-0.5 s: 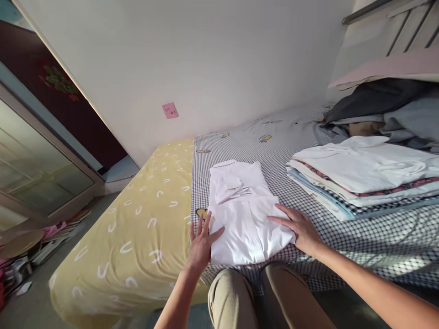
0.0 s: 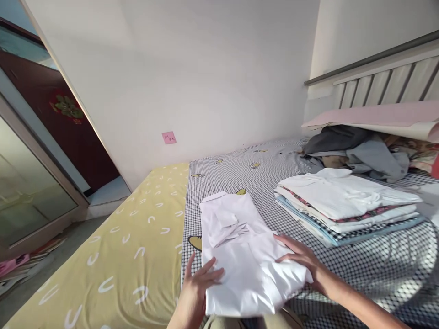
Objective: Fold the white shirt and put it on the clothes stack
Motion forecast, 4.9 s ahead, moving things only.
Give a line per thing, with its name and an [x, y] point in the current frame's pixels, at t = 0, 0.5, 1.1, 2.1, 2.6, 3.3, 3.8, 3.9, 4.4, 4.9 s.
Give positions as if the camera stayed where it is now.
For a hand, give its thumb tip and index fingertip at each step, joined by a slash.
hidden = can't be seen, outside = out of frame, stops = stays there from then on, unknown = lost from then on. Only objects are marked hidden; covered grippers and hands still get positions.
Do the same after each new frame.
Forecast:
white collared shirt: [244, 256] [244, 266] [234, 241] [233, 236] [231, 237] [232, 243] [234, 239] [233, 240] [237, 241] [236, 238]
left hand: [216, 289]/[225, 281] [215, 293]/[220, 299] [208, 233]/[205, 227] [231, 238]/[230, 228] stops
right hand: [286, 265]/[279, 262] [276, 251]/[278, 259] [253, 214]/[250, 202] [275, 235]/[277, 243] [284, 245]/[275, 231] [232, 222]/[231, 214] [250, 248]/[246, 237] [258, 256]/[253, 243] [233, 239]/[229, 228] [232, 240]/[229, 230]

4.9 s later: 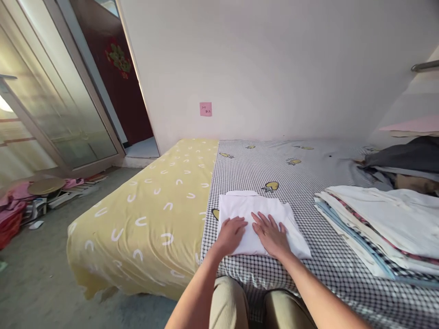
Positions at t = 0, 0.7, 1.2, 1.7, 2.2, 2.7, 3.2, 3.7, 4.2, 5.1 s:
white collared shirt: [259, 223] [260, 224] [259, 224] [258, 224] [258, 225] [259, 225] [260, 225] [258, 224] [258, 220] [261, 209]
left hand: [241, 228]/[246, 223] [221, 253]/[218, 249] [231, 243]/[229, 253] [228, 240]/[225, 256] [225, 244]/[225, 262] [223, 245]/[226, 262] [223, 245]/[225, 262] [226, 244]/[226, 261] [230, 232]/[228, 241] [214, 213]/[212, 205]
right hand: [254, 224]/[251, 214] [254, 223]/[252, 213] [253, 223]/[252, 213] [252, 222]/[251, 212] [253, 222]/[252, 213] [253, 223]/[252, 213] [253, 223]/[252, 213] [252, 221]/[251, 212] [244, 252]/[242, 221] [265, 213]/[255, 213]

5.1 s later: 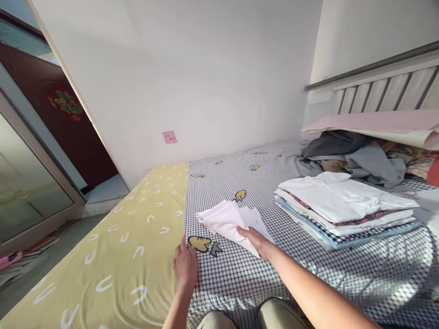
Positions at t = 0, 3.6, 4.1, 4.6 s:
white collared shirt: [233, 224] [328, 191] [341, 195] [341, 195]
right hand: [237, 227]/[230, 229] [369, 194]/[384, 195] [402, 226]/[414, 226] [343, 263]/[352, 254]

